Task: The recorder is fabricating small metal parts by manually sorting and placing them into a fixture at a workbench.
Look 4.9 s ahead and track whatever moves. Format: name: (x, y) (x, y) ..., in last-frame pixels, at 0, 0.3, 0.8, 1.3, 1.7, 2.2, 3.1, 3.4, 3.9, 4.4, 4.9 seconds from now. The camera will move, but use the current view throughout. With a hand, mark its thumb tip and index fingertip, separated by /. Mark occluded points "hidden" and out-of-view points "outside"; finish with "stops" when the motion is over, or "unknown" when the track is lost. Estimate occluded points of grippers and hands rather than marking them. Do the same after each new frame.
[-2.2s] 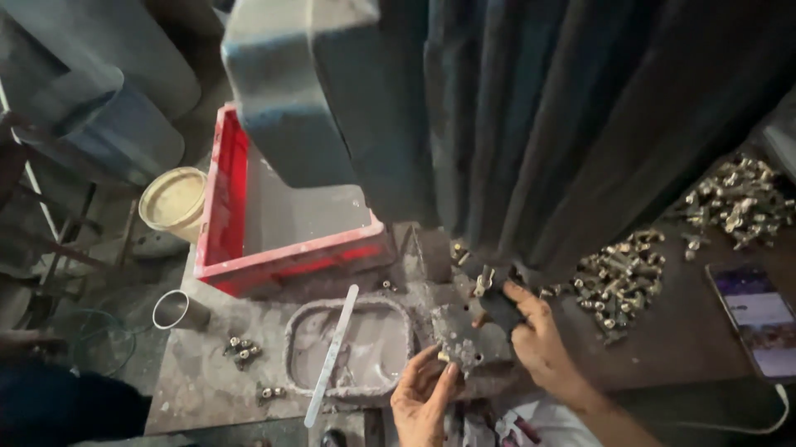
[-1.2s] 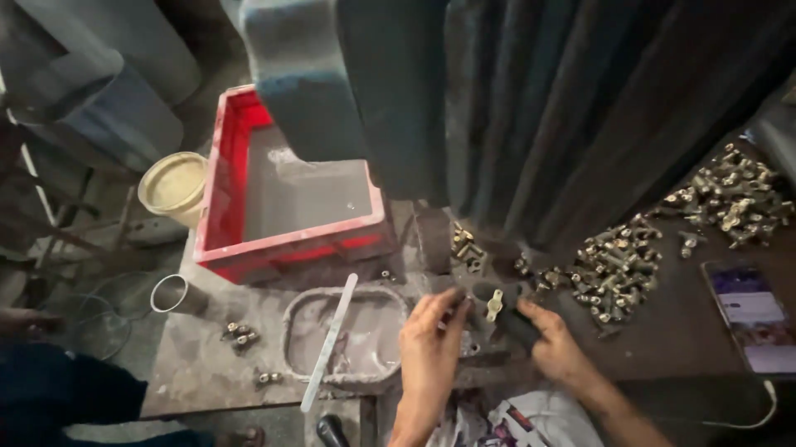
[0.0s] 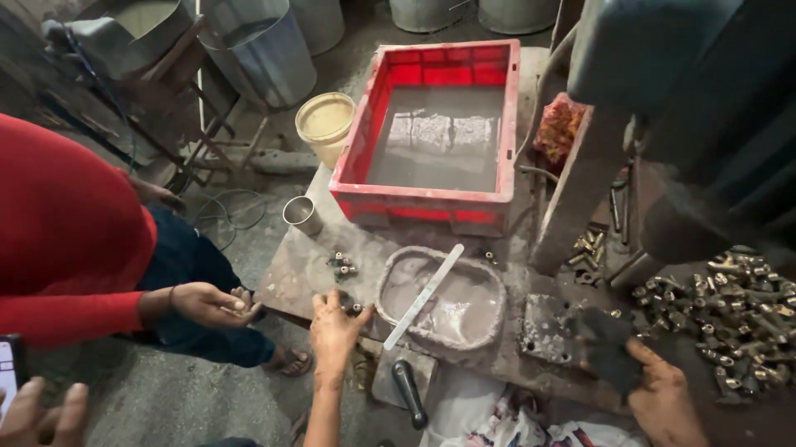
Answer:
black rubber grip pad: (609, 348) (595, 350) (631, 361) (631, 337) (686, 315) (670, 398) (699, 381) (721, 393) (585, 367) (538, 367) (545, 350)
brass valve body: hidden hidden hidden hidden hidden hidden hidden hidden (567, 365) (515, 352) (537, 324)
small brass fittings: (351, 305) (320, 305) (228, 300) (323, 293) (323, 293) (323, 293) hidden hidden hidden hidden hidden
left hand: (370, 305)/(335, 298) (338, 309)/(321, 295) (226, 308)/(214, 304) (292, 237)/(280, 214) (628, 351)/(639, 328) (697, 376)/(683, 361) (680, 287)/(679, 289) (699, 289)/(704, 284) (460, 328)/(472, 320) (466, 332)/(468, 322) (529, 331)/(542, 318)
right hand: (623, 383)/(621, 343) (625, 390)/(613, 353) (654, 399)/(650, 357) (660, 363)/(652, 321) (709, 347)/(714, 308) (682, 419)/(684, 376) (707, 408)/(704, 378) (715, 414)/(735, 392) (591, 371)/(562, 361) (550, 388)/(540, 352) (566, 380)/(557, 332)

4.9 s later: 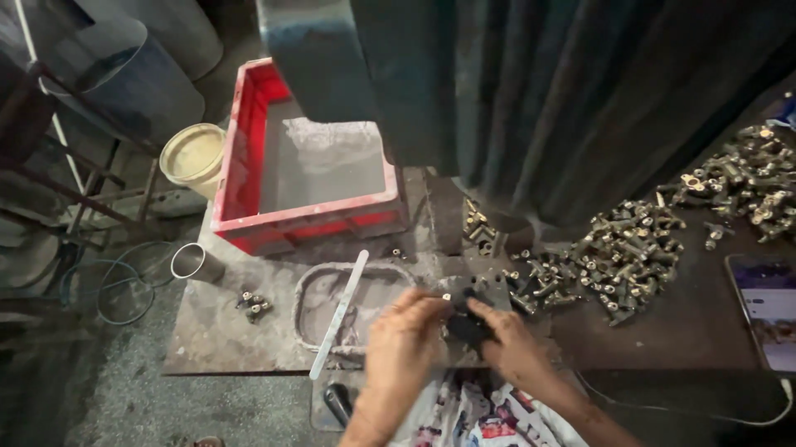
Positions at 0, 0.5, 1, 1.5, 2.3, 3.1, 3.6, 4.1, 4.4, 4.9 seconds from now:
black rubber grip pad: (468, 324) (512, 283) (510, 290) (519, 265) (505, 283) (511, 277) (509, 281) stops
brass valve body: (449, 304) (493, 259) (496, 260) (491, 255) (482, 273) (496, 256) stops
brass valve body: hidden hidden hidden hidden hidden hidden hidden (453, 337) (456, 337) (471, 300)
left hand: (435, 317)/(443, 301) (465, 281)/(460, 255) (480, 314)/(480, 279) (572, 324)/(575, 307) (527, 326)/(524, 302) (475, 351)/(481, 349) (389, 344)/(393, 338) (451, 348)/(450, 336) (464, 343)/(461, 328) (484, 338)/(484, 298)
right hand: (491, 347)/(474, 304) (538, 288)/(524, 258) (529, 308)/(520, 270) (531, 271)/(509, 258) (524, 289)/(512, 260) (527, 298)/(517, 268) (517, 296)/(497, 265) (515, 303)/(484, 272) (517, 299)/(494, 270) (522, 301)/(523, 265)

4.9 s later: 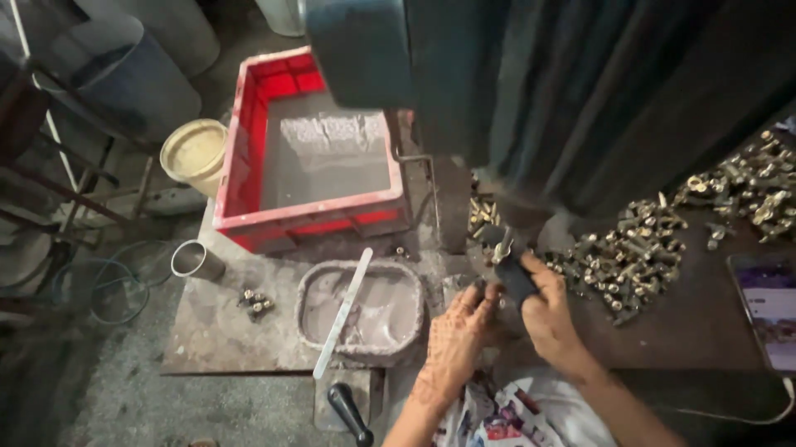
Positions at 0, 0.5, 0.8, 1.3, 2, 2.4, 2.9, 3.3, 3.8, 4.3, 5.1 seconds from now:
black rubber grip pad: (514, 277) (512, 278) (518, 279) (517, 281) (518, 283) (529, 297) (502, 297) (513, 282) (510, 281) (525, 257) (515, 256)
brass valve body: (501, 253) (499, 256) (502, 257) (502, 258) (498, 262) (510, 281) (350, 161) hidden hidden hidden hidden
brass valve body: (479, 292) (479, 290) (461, 310) (458, 319) (466, 263) (473, 285) (391, 290) (503, 254) (486, 261) (495, 252) (488, 251)
brass valve body: hidden hidden hidden hidden hidden hidden hidden hidden hidden (472, 283) (484, 308)
left hand: (492, 330)/(493, 290) (481, 299)/(480, 279) (469, 319)/(463, 304) (466, 327)/(452, 305) (468, 272)/(448, 241) (473, 289)/(477, 268) (403, 284)/(403, 265) (504, 271)/(499, 244) (547, 318)/(548, 304) (496, 309)/(497, 288) (565, 282)/(567, 273)
right hand: (528, 294)/(530, 258) (521, 288)/(500, 269) (533, 297)/(523, 262) (525, 291)/(498, 271) (515, 289)/(506, 261) (549, 318)/(532, 284) (543, 331)/(507, 310) (521, 297)/(506, 268) (525, 304)/(531, 261) (520, 263)/(502, 255) (532, 266)/(498, 242)

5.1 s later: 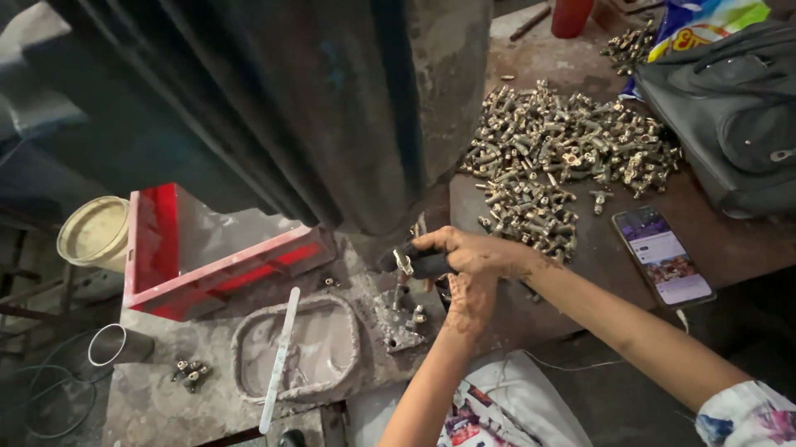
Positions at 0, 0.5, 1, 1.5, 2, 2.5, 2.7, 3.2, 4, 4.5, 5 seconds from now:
black rubber grip pad: (428, 263) (431, 282) (426, 281) (425, 283) (414, 282) (429, 280) (426, 280) (420, 282) (447, 296) (424, 301) (439, 303)
brass valve body: (403, 264) (414, 259) (409, 262) (406, 267) (396, 266) (410, 263) (407, 264) (403, 264) (424, 284) hidden hidden
brass valve body: (417, 318) (417, 318) (417, 318) (417, 318) (407, 339) (401, 294) (389, 300) (382, 323) (393, 295) (318, 318) (416, 290)
left hand: (491, 273)/(492, 264) (424, 363)/(423, 349) (334, 373)/(335, 365) (391, 359)/(385, 348) (403, 350)/(395, 336) (396, 294)/(380, 288) (386, 306)/(378, 296) (381, 333)/(366, 315) (384, 303)/(383, 282) (310, 314)/(301, 295) (405, 308)/(390, 294)
right hand: (443, 269)/(412, 253) (441, 295)/(424, 267) (437, 295)/(419, 273) (440, 300)/(435, 267) (423, 299)/(407, 265) (442, 295)/(430, 270) (438, 296)/(416, 274) (429, 294)/(407, 270) (464, 309)/(444, 282) (453, 325)/(418, 310) (444, 308)/(431, 286)

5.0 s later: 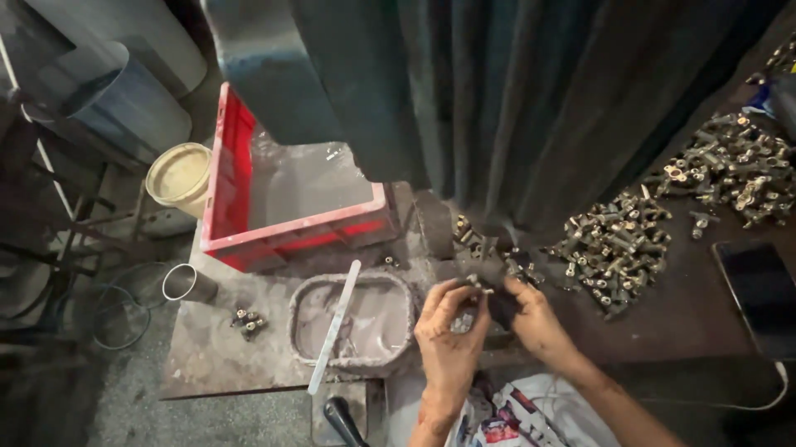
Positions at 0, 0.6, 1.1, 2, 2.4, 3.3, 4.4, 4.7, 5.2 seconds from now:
black rubber grip pad: (501, 302) (491, 284) (496, 276) (504, 262) (500, 275) stops
brass valve body: (478, 284) (462, 272) (471, 268) (478, 260) (485, 254) (489, 260) (480, 258) stops
brass valve body: hidden hidden hidden (476, 309) (470, 316) (458, 331) (451, 297) (449, 324) (454, 287)
left hand: (482, 303)/(469, 286) (537, 324)/(539, 303) (572, 306)/(574, 294) (542, 292)/(542, 292) (429, 353)/(435, 340) (448, 353)/(445, 342) (457, 302)/(453, 291) (451, 336)/(445, 318) (440, 293)/(424, 267)
right hand: (506, 307)/(496, 283) (511, 301)/(505, 274) (515, 283)/(501, 255) (529, 272)/(501, 249) (514, 298)/(502, 272) (513, 301)/(495, 273) (506, 300)/(492, 270) (509, 296)/(498, 272) (502, 282)/(487, 258)

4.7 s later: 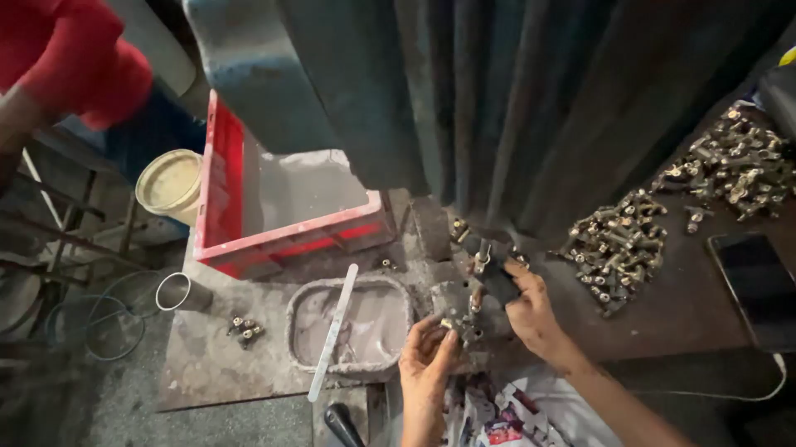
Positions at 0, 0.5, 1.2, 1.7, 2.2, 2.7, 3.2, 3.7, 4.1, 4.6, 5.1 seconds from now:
black rubber grip pad: (499, 282) (498, 276) (495, 295) (487, 302) (498, 285) (492, 279) (491, 277) (480, 267) (481, 264) (492, 275) (492, 281)
brass valve body: (480, 261) (477, 259) (473, 284) hidden hidden hidden hidden hidden hidden hidden hidden
brass valve body: (449, 324) (453, 287) (446, 285) (462, 275) (476, 267) (465, 269) (464, 275) (457, 257) (457, 255) (473, 255) (480, 259)
left hand: (451, 337)/(444, 318) (440, 294)/(423, 268) (446, 290)/(455, 266) (396, 327)/(400, 318) (477, 286)/(471, 263) (547, 306)/(551, 279) (494, 328)/(486, 306) (557, 182)/(559, 173) (553, 186)/(552, 181) (446, 358)/(448, 338) (383, 350)/(384, 342)
right hand: (508, 294)/(496, 271) (500, 281)/(485, 257) (511, 304)/(498, 275) (523, 344)/(491, 327) (499, 293)/(488, 273) (509, 296)/(501, 268) (508, 285)/(491, 253) (501, 283)/(480, 249) (496, 284)/(480, 247) (507, 299)/(499, 265) (498, 294)/(476, 277)

